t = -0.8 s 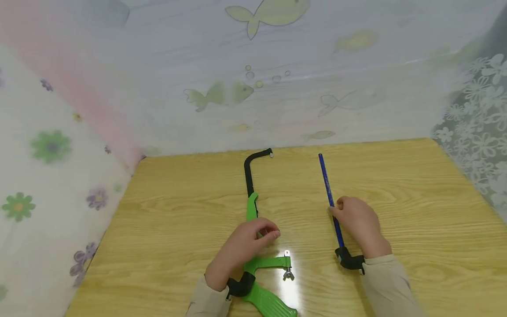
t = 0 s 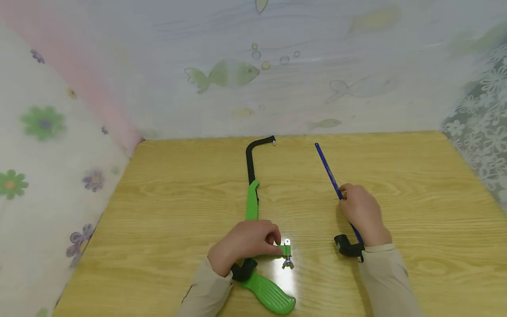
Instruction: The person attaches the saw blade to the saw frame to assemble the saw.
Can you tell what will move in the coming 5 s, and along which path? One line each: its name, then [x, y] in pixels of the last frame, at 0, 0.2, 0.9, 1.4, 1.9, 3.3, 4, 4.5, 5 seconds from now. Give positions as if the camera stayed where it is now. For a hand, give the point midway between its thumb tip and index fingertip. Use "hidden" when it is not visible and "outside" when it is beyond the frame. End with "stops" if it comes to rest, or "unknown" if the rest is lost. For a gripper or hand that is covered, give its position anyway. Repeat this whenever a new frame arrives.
blue hacksaw blade: [340, 194] [340, 194] [336, 196] [335, 195] [332, 197] [307, 185] [290, 188] stops
right hand: [340, 195] [342, 196] [339, 200] [339, 200] [334, 203] [305, 187] [290, 190] stops

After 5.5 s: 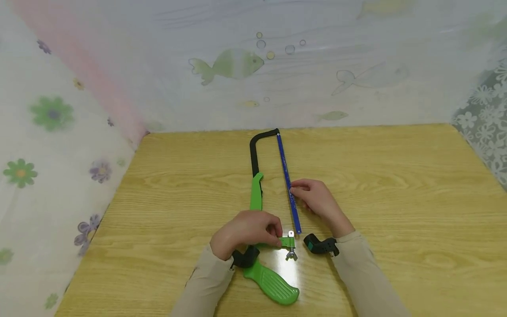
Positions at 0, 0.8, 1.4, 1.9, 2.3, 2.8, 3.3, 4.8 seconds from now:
right hand: [288, 187] [284, 189] [288, 188] [290, 199] [291, 208] [292, 221] [294, 235] [290, 254]

